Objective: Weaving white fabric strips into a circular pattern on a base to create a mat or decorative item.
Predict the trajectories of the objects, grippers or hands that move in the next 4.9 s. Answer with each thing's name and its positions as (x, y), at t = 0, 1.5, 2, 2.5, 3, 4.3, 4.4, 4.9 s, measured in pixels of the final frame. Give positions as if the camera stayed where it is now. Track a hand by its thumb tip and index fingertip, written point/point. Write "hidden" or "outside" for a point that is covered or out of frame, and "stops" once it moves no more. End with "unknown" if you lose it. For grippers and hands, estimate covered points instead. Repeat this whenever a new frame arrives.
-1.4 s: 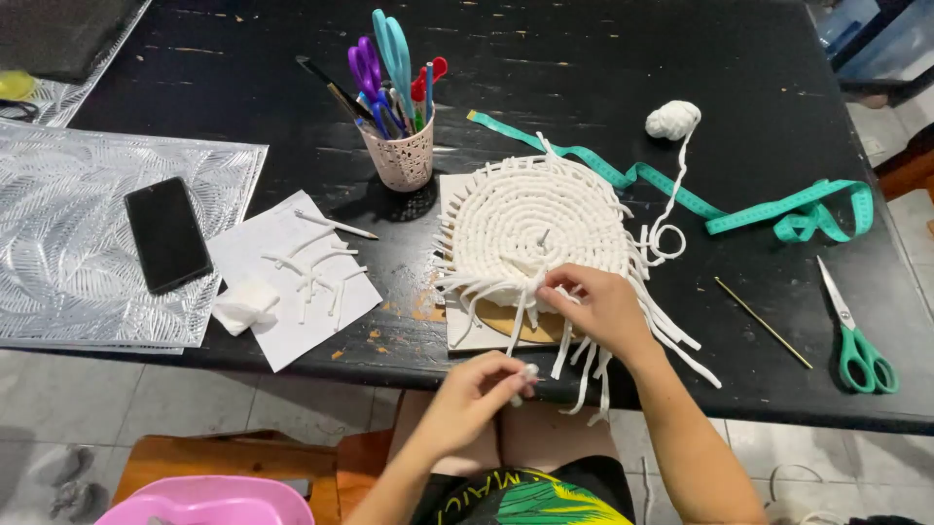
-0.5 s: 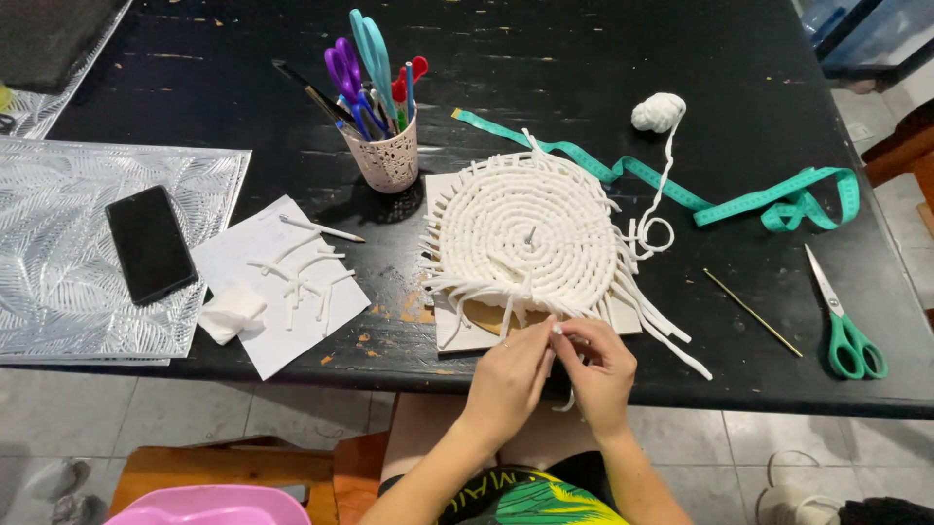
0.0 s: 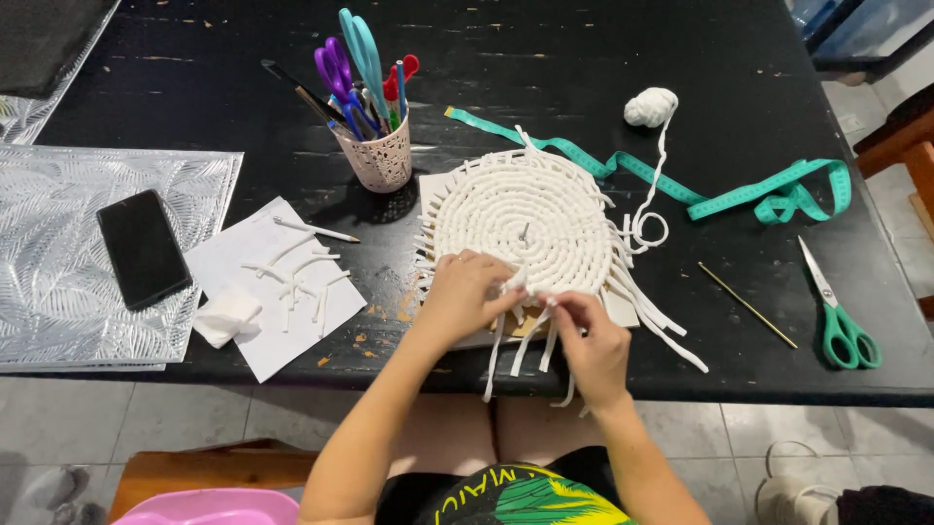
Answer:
gold crochet hook: (747, 305) (735, 296) (573, 300) (549, 283) (531, 278) stops
left hand: (522, 298)/(513, 284) (516, 315)/(513, 312) (510, 293)/(513, 289) stops
right hand: (555, 305)/(556, 301) (751, 307)/(765, 311) (608, 301)/(597, 295) (582, 266)/(578, 275) (561, 249)/(561, 267) (552, 258)/(557, 259) (552, 257)/(558, 258) (545, 268)/(555, 272)

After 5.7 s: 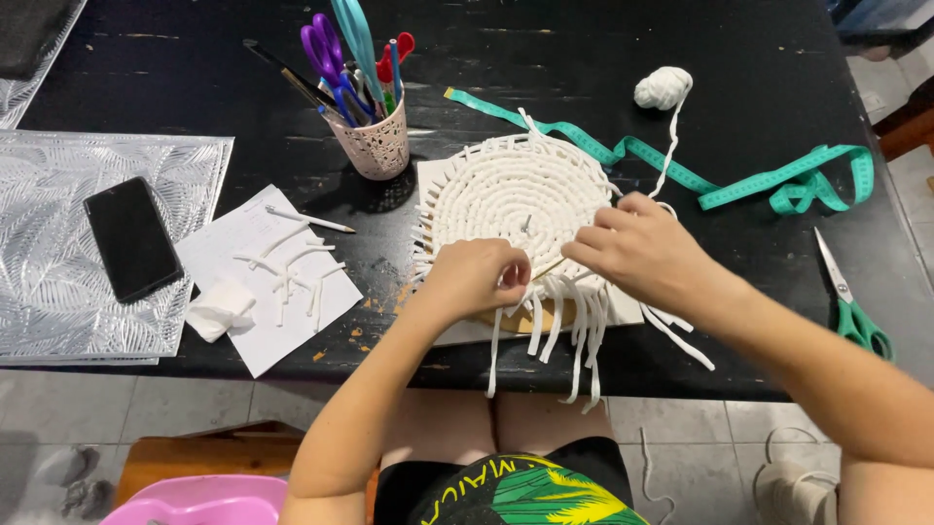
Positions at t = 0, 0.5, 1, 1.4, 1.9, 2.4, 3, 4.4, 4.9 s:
gold crochet hook: (552, 267) (563, 292) (560, 297) (575, 297) (579, 302) (547, 281) (550, 283) (534, 295) (535, 283)
right hand: (584, 245)/(593, 255) (589, 304)/(579, 297) (581, 306)/(574, 304) (608, 296)/(603, 292) (554, 298)/(560, 282) (538, 302)/(536, 278) (539, 302)/(536, 278) (536, 295)/(542, 280) (539, 287)/(529, 271)

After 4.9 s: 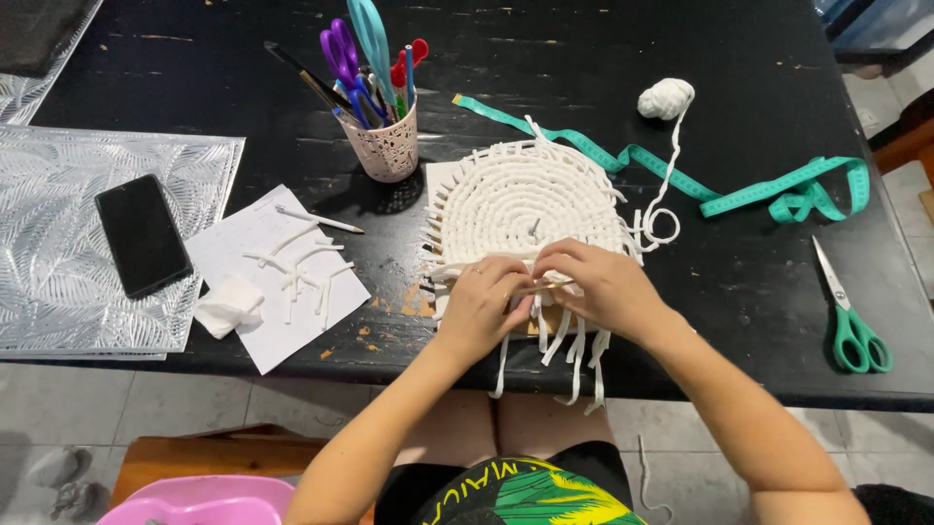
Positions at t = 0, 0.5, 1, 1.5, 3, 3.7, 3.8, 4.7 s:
gold crochet hook: (546, 286) (534, 279) (550, 264) (552, 273) stops
right hand: (549, 290)/(540, 274) (551, 285)/(547, 281) (538, 294)/(535, 262) (536, 273)/(533, 262) (581, 250)/(594, 263) (552, 244)/(568, 248) (555, 252)/(564, 252) (555, 262)/(562, 266)

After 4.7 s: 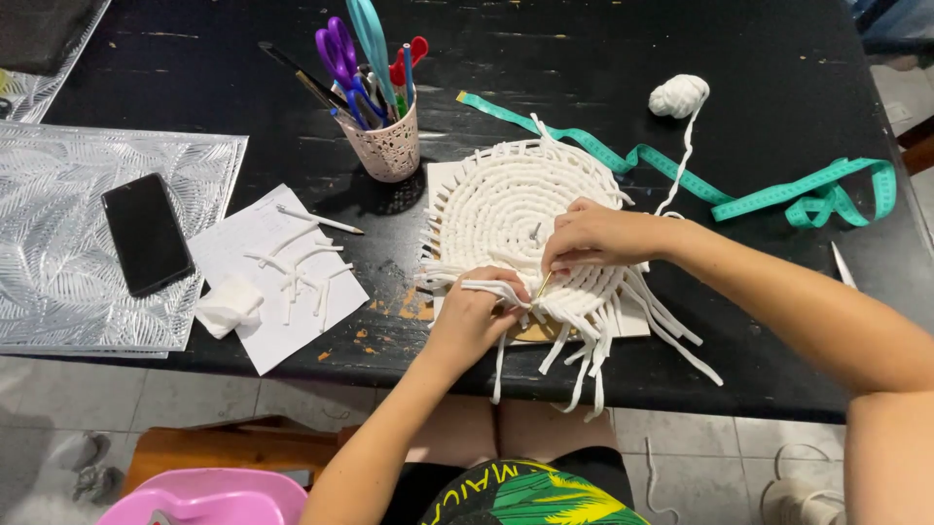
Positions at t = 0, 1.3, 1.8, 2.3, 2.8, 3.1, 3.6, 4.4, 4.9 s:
gold crochet hook: (546, 280) (554, 281) (561, 287) (562, 295) (567, 284) (616, 297) (557, 265) (525, 296) (515, 307)
right hand: (553, 270)/(560, 274) (568, 269)/(574, 265) (582, 277)/(577, 275) (589, 290)/(574, 284) (580, 288)/(574, 284) (589, 291)/(597, 281) (532, 289)/(541, 293) (543, 276)/(534, 281) (530, 284)/(535, 286)

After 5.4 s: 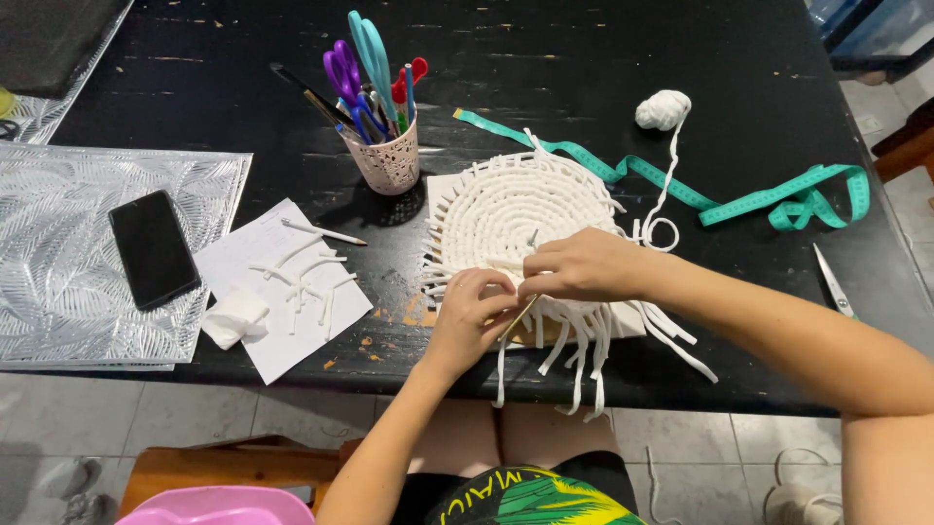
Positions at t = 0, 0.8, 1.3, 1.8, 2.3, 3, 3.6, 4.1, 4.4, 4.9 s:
gold crochet hook: (522, 312) (521, 301) (536, 249) (516, 230) (550, 331) (545, 276) (553, 338) (542, 357) (542, 359) (569, 336)
left hand: (520, 311)/(521, 306) (521, 313)/(521, 305) (522, 311)/(526, 304) (523, 311)/(526, 306) (531, 301)/(503, 275) (521, 305)/(507, 304) (529, 305)/(518, 286) (544, 302)/(529, 294) (538, 302)/(526, 291) (532, 306)/(524, 299)
right hand: (538, 284)/(534, 290) (533, 285)/(525, 287) (526, 269)/(535, 267) (518, 256)/(520, 264) (536, 337)/(534, 323) (532, 308)/(533, 291) (539, 311)/(533, 313) (549, 320)/(537, 314) (547, 322)/(535, 315) (586, 348)/(579, 341)

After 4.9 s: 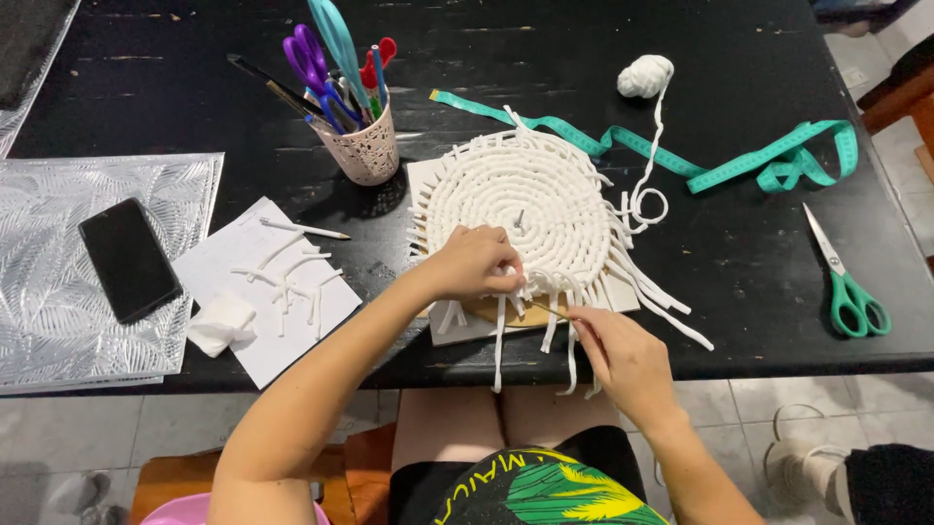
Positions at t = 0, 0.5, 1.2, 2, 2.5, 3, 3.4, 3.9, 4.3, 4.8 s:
gold crochet hook: (559, 314) (554, 307) (545, 298) (541, 287) (540, 283) (539, 273) (551, 277) (549, 280) (555, 273) (540, 333)
right hand: (576, 325)/(569, 318) (562, 316)/(559, 309) (554, 308)/(549, 303) (561, 291)/(553, 291) (568, 274)/(566, 282) (572, 253)/(577, 265) (593, 275)/(586, 282) (588, 277)/(582, 287) (569, 254)/(565, 256) (533, 287)/(532, 286)

